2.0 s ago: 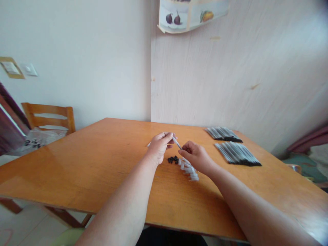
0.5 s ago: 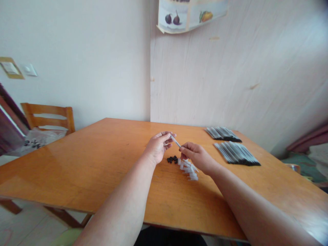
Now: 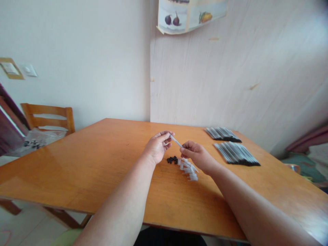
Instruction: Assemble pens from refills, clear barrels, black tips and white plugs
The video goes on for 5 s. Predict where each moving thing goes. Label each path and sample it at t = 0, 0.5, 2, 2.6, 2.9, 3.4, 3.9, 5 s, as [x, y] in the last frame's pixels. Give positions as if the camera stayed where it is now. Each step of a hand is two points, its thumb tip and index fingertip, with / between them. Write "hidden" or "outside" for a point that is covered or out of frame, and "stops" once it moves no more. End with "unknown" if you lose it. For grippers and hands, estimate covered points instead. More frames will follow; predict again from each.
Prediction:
clear pen with black tip: [175, 140] [176, 140] [172, 136] [172, 137] [168, 135] [168, 135] [171, 137] [172, 137]
translucent white plug: hidden hidden hidden [185, 159] [186, 151] [183, 147] [182, 146] [184, 144]
right hand: [180, 149]/[182, 152] [184, 148]/[182, 155] [189, 156]/[188, 157] [187, 158]/[188, 160] [187, 152]/[188, 154] [185, 150]/[184, 150] stops

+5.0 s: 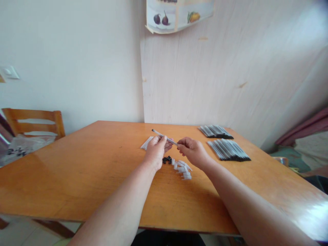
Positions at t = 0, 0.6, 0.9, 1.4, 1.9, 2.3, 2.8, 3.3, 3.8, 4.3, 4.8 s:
clear pen with black tip: [165, 137] [167, 138] [170, 141] [176, 146] hidden hidden hidden hidden hidden hidden hidden
left hand: [168, 136]/[166, 139] [171, 140]/[169, 137] [171, 144]/[174, 143] [171, 146]/[173, 142] [166, 141]/[165, 136] [165, 140]/[164, 136] [165, 141]/[163, 138] [165, 141]/[163, 139] [149, 138]/[150, 136] [158, 149]/[157, 149] [158, 150]/[157, 151]
right hand: [179, 147]/[179, 148] [183, 141]/[181, 143] [186, 136]/[184, 142] [182, 148]/[186, 153] [225, 146]/[225, 150] [230, 152]/[230, 156] [228, 155]/[229, 157] [234, 152]/[232, 155] [226, 149]/[224, 153] [219, 150]/[218, 153] [218, 149]/[218, 152]

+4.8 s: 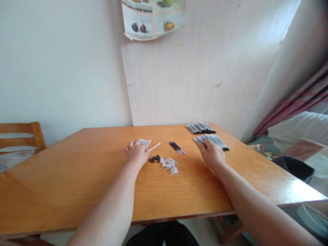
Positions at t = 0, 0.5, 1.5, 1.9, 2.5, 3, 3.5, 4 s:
clear pen barrel: [152, 148] [163, 142] [149, 141] [150, 142] [148, 143] [153, 141] [155, 145] [158, 147]
black ink refill: hidden hidden hidden [177, 148] [182, 140] [177, 135] [174, 137] [165, 143]
left hand: [147, 152]/[146, 153] [155, 147]/[156, 147] [150, 135]/[151, 139] [151, 136]/[152, 141] [151, 136]/[151, 140] [156, 142]/[158, 140] [159, 147]/[163, 144] [162, 148]/[165, 146]
right hand: [201, 144]/[201, 147] [190, 147]/[189, 140] [183, 144]/[184, 147] [182, 151]/[185, 152] [185, 144]/[186, 147] [187, 132]/[185, 133] [186, 132]/[184, 134] [178, 137]/[173, 138]

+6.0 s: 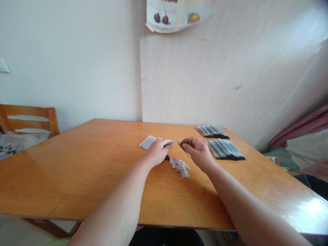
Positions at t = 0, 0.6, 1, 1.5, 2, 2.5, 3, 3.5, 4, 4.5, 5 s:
black pen tip: [181, 143] [181, 144] [180, 143] [180, 143] [180, 144] [180, 144] [180, 144] [170, 131] hidden hidden hidden
left hand: [172, 146]/[176, 143] [173, 149]/[177, 147] [173, 149]/[177, 147] [173, 149]/[178, 147] [173, 149]/[178, 147] [176, 151]/[181, 148] [175, 150]/[181, 147] [174, 141]/[174, 139] [165, 132]/[164, 137] [164, 133]/[163, 136] [163, 134]/[162, 134]
right hand: [183, 145]/[182, 144] [183, 146]/[182, 145] [183, 147]/[181, 145] [183, 148]/[181, 145] [182, 147]/[181, 146] [182, 143]/[185, 153] [182, 145]/[184, 151] [178, 145]/[179, 150] [174, 153]/[175, 156] [175, 151]/[176, 156] [176, 149]/[176, 154]

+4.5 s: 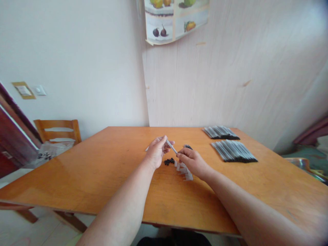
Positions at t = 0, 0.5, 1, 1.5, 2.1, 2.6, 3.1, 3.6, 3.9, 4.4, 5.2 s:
clear pen barrel: [172, 147] [172, 145] [173, 145] [173, 146] [175, 143] [167, 141] [168, 143] [166, 141] [167, 142] [170, 144] [172, 144]
black pen tip: hidden hidden hidden hidden [166, 134] [156, 133] [157, 134] [155, 134] [155, 135] [158, 136] [159, 138]
translucent white plug: hidden hidden hidden hidden hidden [191, 168] [189, 166] [186, 151] [183, 151] [183, 151] [184, 148]
left hand: [167, 138]/[167, 140] [166, 139]/[165, 139] [164, 139]/[163, 137] [163, 138]/[163, 136] [167, 138]/[170, 136] [168, 140]/[168, 141] [169, 141]/[169, 143] [169, 141]/[168, 142] [169, 141]/[168, 142] [172, 142]/[171, 143] [175, 142]/[174, 144]
right hand: [178, 155]/[180, 159] [179, 152]/[180, 158] [180, 152]/[181, 156] [181, 151]/[180, 160] [183, 149]/[181, 156] [189, 158]/[189, 159] [194, 167]/[192, 167] [188, 151]/[190, 150] [185, 152]/[187, 152] [183, 152]/[185, 152] [185, 149]/[187, 150]

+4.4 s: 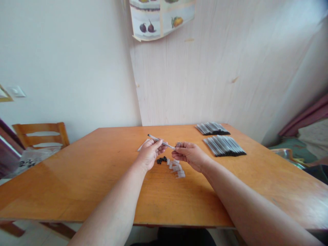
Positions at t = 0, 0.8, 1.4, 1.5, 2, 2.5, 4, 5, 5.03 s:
clear pen barrel: [161, 142] [163, 142] [163, 142] [163, 142] [163, 141] [161, 139] [178, 140] hidden hidden
left hand: [163, 140]/[162, 142] [166, 140]/[165, 143] [166, 141]/[165, 143] [166, 141]/[165, 143] [166, 140]/[165, 143] [165, 140]/[165, 138] [166, 146]/[165, 138] [160, 142]/[160, 138] [160, 142]/[160, 138]
right hand: [174, 150]/[177, 150] [176, 146]/[179, 147] [177, 146]/[179, 147] [177, 145]/[179, 147] [177, 145]/[179, 146] [176, 147]/[175, 148] [189, 143]/[191, 147] [228, 145]/[229, 149] [228, 145]/[229, 149]

